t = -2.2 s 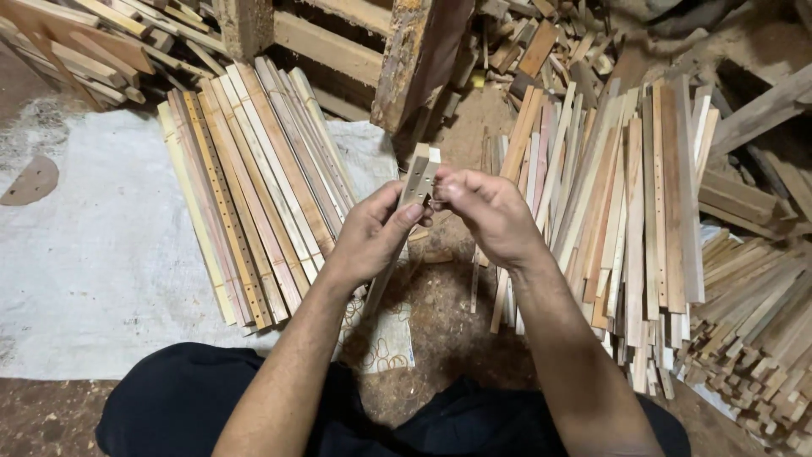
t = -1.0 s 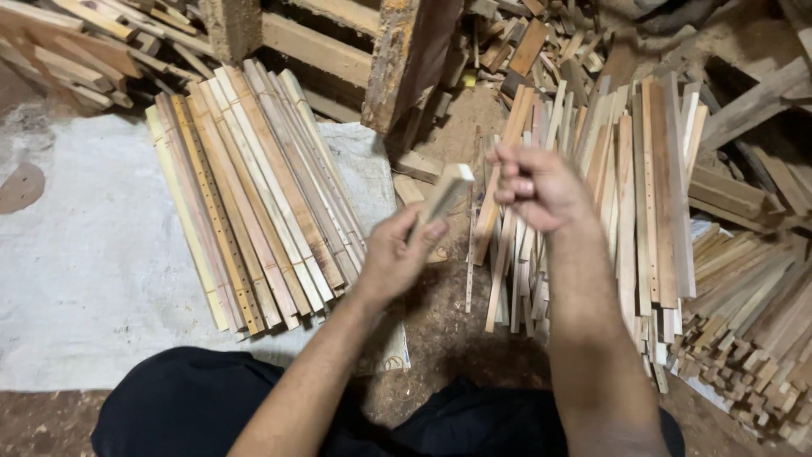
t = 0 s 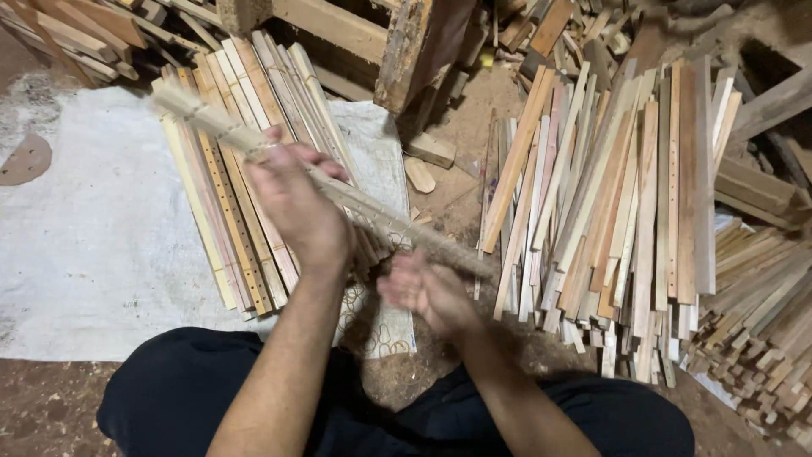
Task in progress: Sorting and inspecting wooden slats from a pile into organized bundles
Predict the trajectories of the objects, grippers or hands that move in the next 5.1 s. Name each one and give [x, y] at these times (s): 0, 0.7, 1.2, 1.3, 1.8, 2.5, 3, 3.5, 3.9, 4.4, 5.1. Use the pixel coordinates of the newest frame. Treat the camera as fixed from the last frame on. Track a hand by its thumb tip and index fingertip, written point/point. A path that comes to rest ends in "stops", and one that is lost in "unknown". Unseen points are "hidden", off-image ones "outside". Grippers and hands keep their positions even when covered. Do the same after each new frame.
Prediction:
pale pair of drilled slats: [324, 182] [422, 195] [410, 198] [411, 196] [403, 191] [425, 219] [419, 230] [422, 209] [425, 225] [428, 207] [378, 177]
left hand: [272, 146]/[287, 131] [436, 191]/[438, 149] [413, 187]/[420, 175] [415, 188]/[422, 174] [408, 179]/[414, 167] [445, 197]/[424, 139] [442, 204]/[457, 194] [445, 206]/[439, 164] [451, 216]/[454, 209] [452, 216]/[439, 168] [355, 141]/[359, 133]
right hand: [422, 243]/[398, 259] [416, 253]/[412, 243] [422, 261]/[421, 260] [428, 265]/[424, 265] [429, 260]/[425, 258] [473, 178]/[466, 174] [527, 142]/[504, 143] [440, 244]/[424, 236] [527, 171]/[517, 174] [461, 232]/[442, 220] [385, 295]/[387, 281]

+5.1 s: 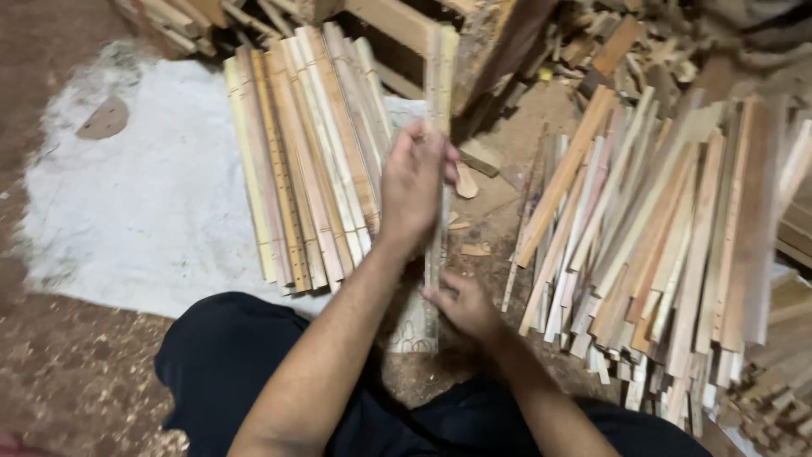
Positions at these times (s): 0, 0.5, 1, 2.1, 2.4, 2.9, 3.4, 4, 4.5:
pale pair of drilled slats: [436, 178] [322, 196] [312, 169] [286, 156] stops
brown and orange pair of drilled slats: hidden hidden [535, 198] [535, 198] [544, 195] [522, 168] [540, 196] [535, 195] [506, 171]
left hand: [437, 140]/[439, 133] [323, 206]/[312, 200] [311, 203]/[305, 191] [498, 245]/[498, 236] [511, 258]/[513, 256] [522, 236]/[516, 218] [517, 246]/[520, 244] [518, 239]/[521, 235] [536, 185]/[542, 169]
right hand: [426, 293]/[429, 281] [327, 254]/[340, 259] [316, 236]/[318, 231] [520, 276]/[521, 267] [517, 283]/[519, 281] [506, 269]/[501, 270] [543, 278]/[549, 283] [508, 271]/[507, 260] [455, 300]/[462, 298]

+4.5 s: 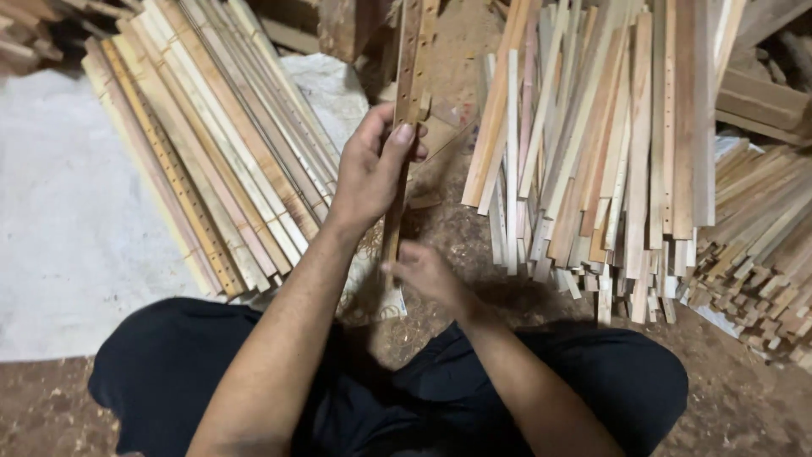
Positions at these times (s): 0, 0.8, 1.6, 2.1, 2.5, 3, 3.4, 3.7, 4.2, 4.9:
brown and orange pair of drilled slats: [405, 121] [363, 146] [364, 151] [367, 147] [370, 150] [376, 151] [376, 153] [379, 154] [375, 182] [358, 170]
left hand: [405, 132]/[411, 112] [365, 156]/[341, 109] [364, 167]/[366, 119] [359, 161]/[380, 164] [372, 153]/[382, 167] [381, 160]/[384, 165] [375, 167]/[376, 162] [371, 174]/[381, 172] [367, 150]/[380, 148] [338, 136]/[355, 144]
right hand: [385, 267]/[394, 262] [364, 252]/[372, 259] [373, 213]/[374, 234] [369, 232]/[385, 248] [361, 234]/[383, 248] [364, 236]/[374, 249] [375, 237]/[381, 239] [379, 226]/[386, 233] [371, 246]/[367, 240] [391, 240]/[389, 232]

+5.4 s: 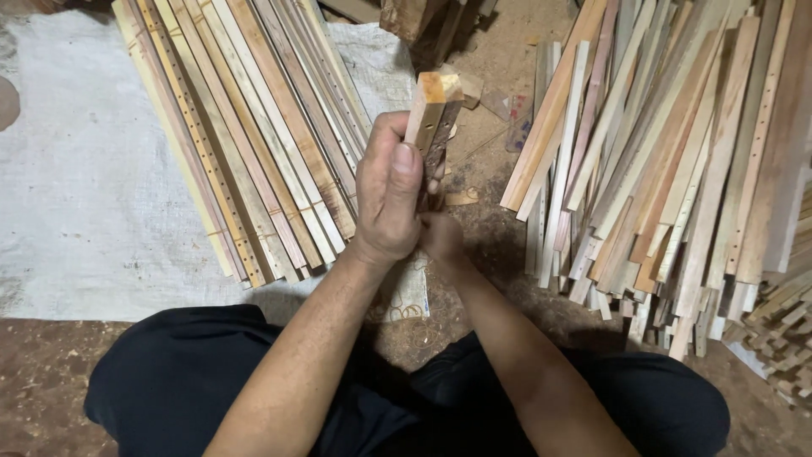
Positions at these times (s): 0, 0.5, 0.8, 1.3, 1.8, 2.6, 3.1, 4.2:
brown and orange pair of drilled slats: [416, 171] [425, 199] [428, 218] [438, 221] [431, 210] [436, 208] [306, 151] [434, 187]
left hand: [405, 149]/[435, 133] [434, 175]/[433, 122] [470, 203]/[473, 176] [488, 211]/[484, 198] [479, 205]/[467, 190] [469, 204]/[461, 153] [264, 113]/[298, 123] [455, 187]/[460, 169]
right hand: [413, 230]/[413, 224] [478, 167]/[479, 156] [479, 175]/[476, 163] [544, 123]/[500, 111] [528, 181]/[532, 193] [463, 217]/[467, 169] [448, 218]/[437, 236] [418, 249]/[411, 223]

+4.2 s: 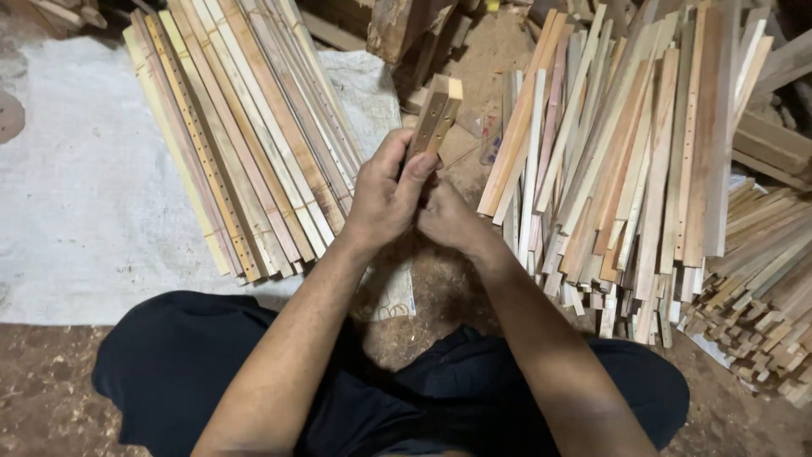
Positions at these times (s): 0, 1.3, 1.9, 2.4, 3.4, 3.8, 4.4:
brown and orange pair of drilled slats: [416, 165] [397, 158] [425, 185] [413, 177] [407, 174] [399, 167] [335, 130]
left hand: [432, 157]/[436, 144] [407, 146]/[408, 128] [451, 174]/[463, 166] [437, 155]/[445, 154] [437, 173]/[431, 147] [411, 157]/[418, 132] [359, 142]/[345, 145]
right hand: [403, 225]/[397, 203] [428, 174]/[424, 169] [517, 124]/[501, 131] [419, 238]/[399, 236] [465, 184]/[454, 159] [410, 212]/[399, 199] [359, 245]/[364, 245]

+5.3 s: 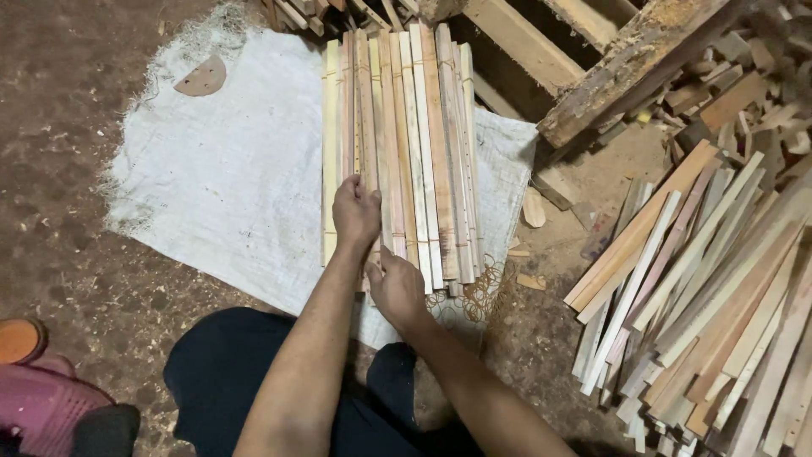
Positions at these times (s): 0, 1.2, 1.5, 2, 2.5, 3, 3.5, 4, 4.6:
brown and orange pair of drilled slats: [367, 159] [285, 195] stops
yellow-orange drilled slat bundle: [358, 140] [358, 140] [343, 163] [331, 154] [331, 154] hidden hidden hidden hidden
tan and orange pair of slats: [641, 226] [641, 226] [641, 226] [641, 226] [641, 226] [641, 226] [641, 226] [632, 234] [656, 246]
left hand: [378, 195]/[361, 179] [407, 218]/[379, 195] [360, 212]/[326, 209] [350, 224]/[332, 219] [344, 221]/[332, 215] [528, 274]/[522, 254] [573, 294]/[567, 283] [579, 297]/[578, 292] [602, 291]/[591, 280]
right hand: [370, 264]/[376, 250] [412, 273]/[414, 255] [392, 289]/[395, 268] [369, 283]/[375, 265] [371, 296]/[371, 290] [529, 305]/[526, 296] [594, 307]/[604, 309] [574, 297]/[587, 306] [595, 313]/[597, 302]

